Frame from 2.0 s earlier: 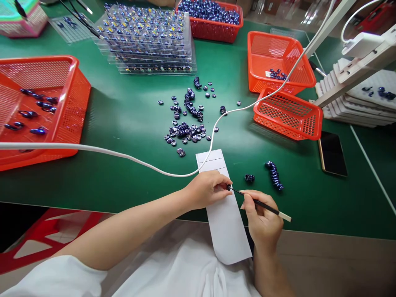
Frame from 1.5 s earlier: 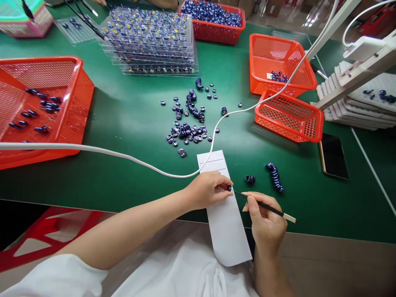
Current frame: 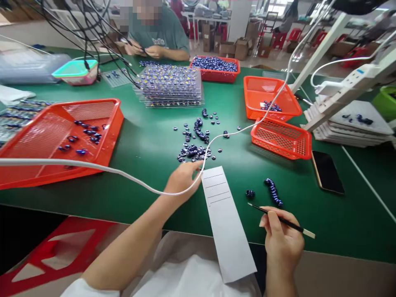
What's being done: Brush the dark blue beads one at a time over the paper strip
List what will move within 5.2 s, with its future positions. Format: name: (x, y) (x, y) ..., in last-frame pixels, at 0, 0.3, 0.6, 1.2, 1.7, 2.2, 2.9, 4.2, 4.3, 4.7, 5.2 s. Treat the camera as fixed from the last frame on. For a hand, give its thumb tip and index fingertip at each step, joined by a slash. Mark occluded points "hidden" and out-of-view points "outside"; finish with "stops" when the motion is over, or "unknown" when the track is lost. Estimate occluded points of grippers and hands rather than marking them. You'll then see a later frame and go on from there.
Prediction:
black tweezers with a pale end: (282, 219) (294, 222) (291, 223) (291, 222) (287, 220) (248, 213) (237, 205) (282, 218) (282, 219) (279, 218) (268, 212)
dark blue bead: hidden hidden hidden hidden (250, 197) hidden hidden (231, 194) (233, 198) (238, 199) (236, 202)
left hand: (203, 174)/(205, 164) (242, 199)/(246, 184) (250, 196)/(252, 194) (248, 197)/(253, 199) (247, 200)/(252, 198) (201, 192)/(206, 194) (202, 200)/(213, 204) (238, 200)/(239, 199) (239, 201)/(240, 199) (237, 202)/(240, 201) (237, 207)/(243, 202)
right hand: (271, 210)/(271, 213) (284, 212)/(284, 214) (284, 213)/(282, 214) (283, 214)/(282, 214) (283, 214)/(282, 215) (237, 211)/(236, 208) (225, 202)/(227, 203) (274, 211)/(274, 212) (274, 212)/(274, 213) (269, 211)/(271, 213) (261, 208)/(260, 208)

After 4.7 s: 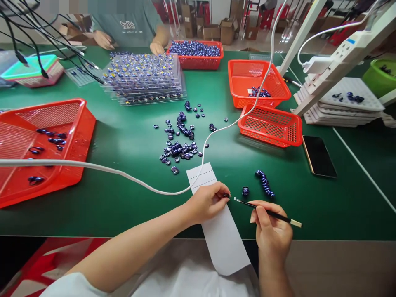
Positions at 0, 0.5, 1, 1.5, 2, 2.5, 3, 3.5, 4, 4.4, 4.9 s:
black tweezers with a pale end: (269, 212) (256, 208) (262, 209) (264, 215) (262, 216) (261, 215) (261, 215) (262, 215) (263, 215) (261, 214) (260, 214)
right hand: (259, 205)/(261, 207) (249, 205)/(249, 204) (254, 205)/(255, 205) (250, 209)/(250, 207) (248, 209)/(249, 206) (248, 209)/(248, 206) (248, 209)/(248, 206) (248, 209)/(249, 206) (250, 207)/(250, 206) (248, 208)/(248, 205) (247, 208)/(247, 206)

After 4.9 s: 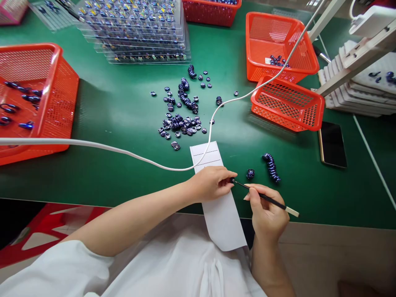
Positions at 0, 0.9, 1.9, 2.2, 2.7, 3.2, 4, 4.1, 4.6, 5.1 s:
black tweezers with a pale end: (266, 197) (264, 200) (264, 198) (264, 197) (268, 198) (297, 204) (297, 205) (297, 205) (295, 204) (299, 206)
left hand: (230, 184)/(238, 178) (231, 184)/(237, 179) (229, 183)/(237, 178) (229, 185)/(237, 179) (232, 184)/(238, 175) (215, 154)/(221, 136) (242, 174)/(243, 175) (245, 174)/(244, 176) (243, 178)/(242, 178) (254, 186)/(244, 184)
right hand: (252, 190)/(253, 188) (249, 193)/(249, 189) (250, 191)/(249, 188) (250, 190)/(249, 187) (254, 191)/(254, 186) (288, 193)/(285, 191) (288, 194)/(285, 193) (288, 194)/(285, 193) (286, 194)/(284, 192) (290, 196)/(288, 196)

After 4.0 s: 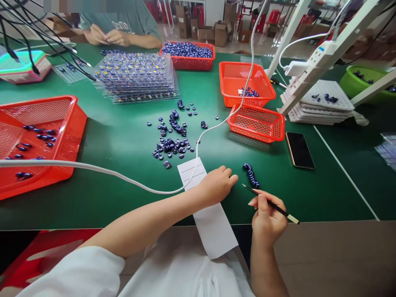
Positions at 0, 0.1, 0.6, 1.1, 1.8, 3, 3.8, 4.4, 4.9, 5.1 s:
black tweezers with a pale end: (270, 203) (271, 203) (269, 202) (272, 204) (259, 202) (217, 249) (253, 215) (241, 205) (242, 206) (242, 209)
left hand: (226, 183)/(229, 185) (229, 183)/(229, 185) (227, 187)/(227, 187) (237, 193)/(230, 192) (203, 183)/(205, 184) (208, 192)/(209, 193) (204, 200)/(206, 200) (208, 197)/(213, 199) (212, 197)/(215, 197) (212, 198)/(215, 197)
right hand: (262, 194)/(261, 194) (262, 194)/(261, 194) (261, 194)/(260, 194) (264, 196)/(263, 197) (248, 196)/(248, 194) (211, 257)/(208, 252) (240, 211)/(240, 209) (229, 202)/(229, 204) stops

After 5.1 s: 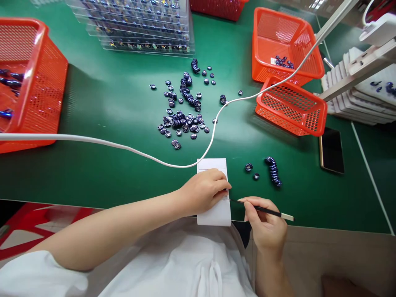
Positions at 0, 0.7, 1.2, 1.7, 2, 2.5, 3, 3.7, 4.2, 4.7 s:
black tweezers with a pale end: (262, 210) (260, 209) (260, 208) (262, 207) (272, 208) (277, 203) (271, 207) (268, 205) (270, 209) (265, 206)
left hand: (227, 191)/(230, 189) (223, 188)/(226, 189) (208, 210)/(222, 206) (208, 210)/(222, 205) (218, 198)/(228, 197) (235, 191)/(240, 184) stops
right hand: (248, 203)/(246, 203) (245, 204)/(243, 204) (245, 203)/(243, 202) (248, 203)/(246, 203) (261, 201)/(260, 202) (267, 194)/(268, 197) (256, 198)/(259, 198) (253, 197)/(255, 196) (253, 200)/(256, 198) (250, 197)/(251, 196)

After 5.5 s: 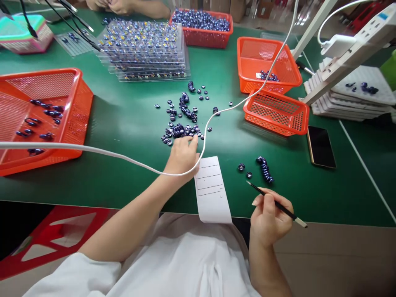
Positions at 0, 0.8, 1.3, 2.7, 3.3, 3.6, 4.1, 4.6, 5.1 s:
black tweezers with a pale end: (277, 204) (278, 203) (251, 196) (259, 193) (252, 192) (258, 193) (261, 197) (258, 198) (258, 197)
dark blue bead: (249, 175) hidden hidden (231, 190) (221, 185) (227, 184) stops
left hand: (197, 153)/(198, 138) (241, 176)/(237, 178) (214, 198)/(216, 200) (232, 196)/(232, 194) (231, 191)/(233, 182) (227, 189)/(233, 181) (227, 184)/(231, 177) stops
right hand: (268, 194)/(270, 197) (268, 194)/(269, 196) (237, 194)/(237, 195) (255, 189)/(255, 189) (245, 190)/(247, 189) (251, 189)/(253, 189) (251, 191)/(251, 191) (247, 192)/(248, 191) (246, 191)/(246, 190)

